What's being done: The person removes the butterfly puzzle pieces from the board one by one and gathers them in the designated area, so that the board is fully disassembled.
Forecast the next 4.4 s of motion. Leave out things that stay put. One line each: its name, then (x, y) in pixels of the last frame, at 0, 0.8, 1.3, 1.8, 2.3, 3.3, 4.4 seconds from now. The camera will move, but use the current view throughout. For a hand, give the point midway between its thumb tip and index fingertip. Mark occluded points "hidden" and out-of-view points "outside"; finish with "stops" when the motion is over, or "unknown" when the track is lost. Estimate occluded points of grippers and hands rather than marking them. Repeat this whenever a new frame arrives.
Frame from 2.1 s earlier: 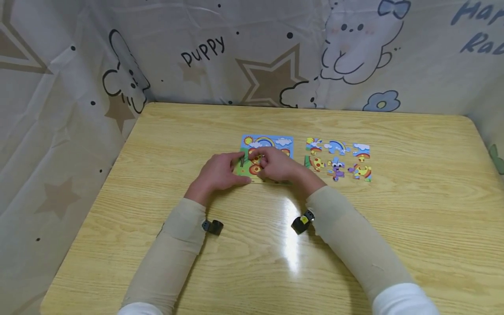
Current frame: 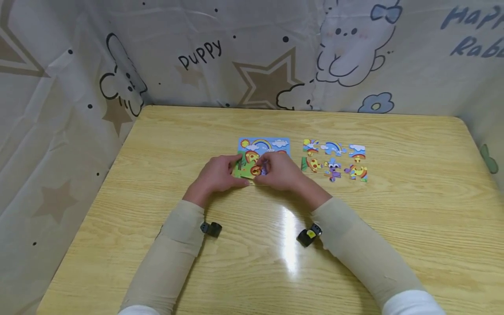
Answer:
green puzzle corner piece with left wing tip: (250, 171) (272, 180) (290, 185) (303, 190) (309, 194) stops
right hand: (256, 172) (277, 182) (295, 189) (308, 193) (314, 196) (296, 183) (270, 171)

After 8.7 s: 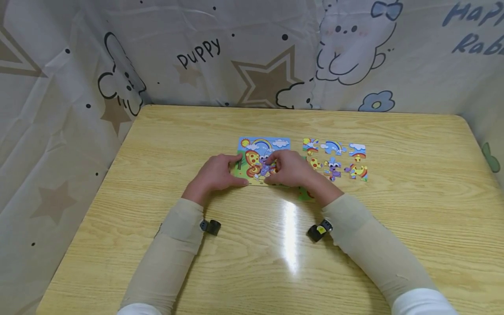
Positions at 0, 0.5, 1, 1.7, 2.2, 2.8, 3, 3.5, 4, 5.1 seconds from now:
puzzle piece with purple butterfly lower body: (264, 171) (264, 168) (264, 167) (274, 168) (292, 171) (309, 177) (315, 179) (328, 185) (332, 192) (330, 192)
right hand: (265, 173) (264, 169) (263, 169) (274, 169) (292, 173) (310, 179) (317, 182) (328, 186) (332, 194) (319, 186)

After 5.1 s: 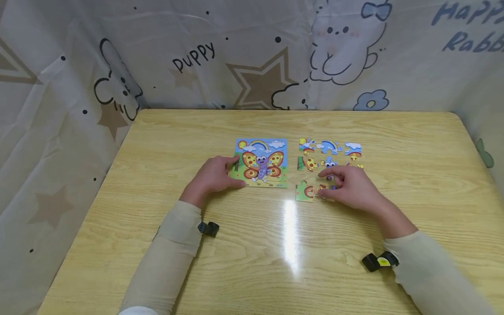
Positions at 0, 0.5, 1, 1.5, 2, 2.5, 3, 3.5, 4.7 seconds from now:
green puzzle corner piece with right wing tip: (276, 173) (276, 173) (276, 173) (276, 173) (276, 173) (280, 174) (297, 177) (314, 179) hidden
right hand: (315, 185) (288, 177) (276, 175) (275, 173) (274, 174) (279, 176) (296, 180) (314, 181) unknown

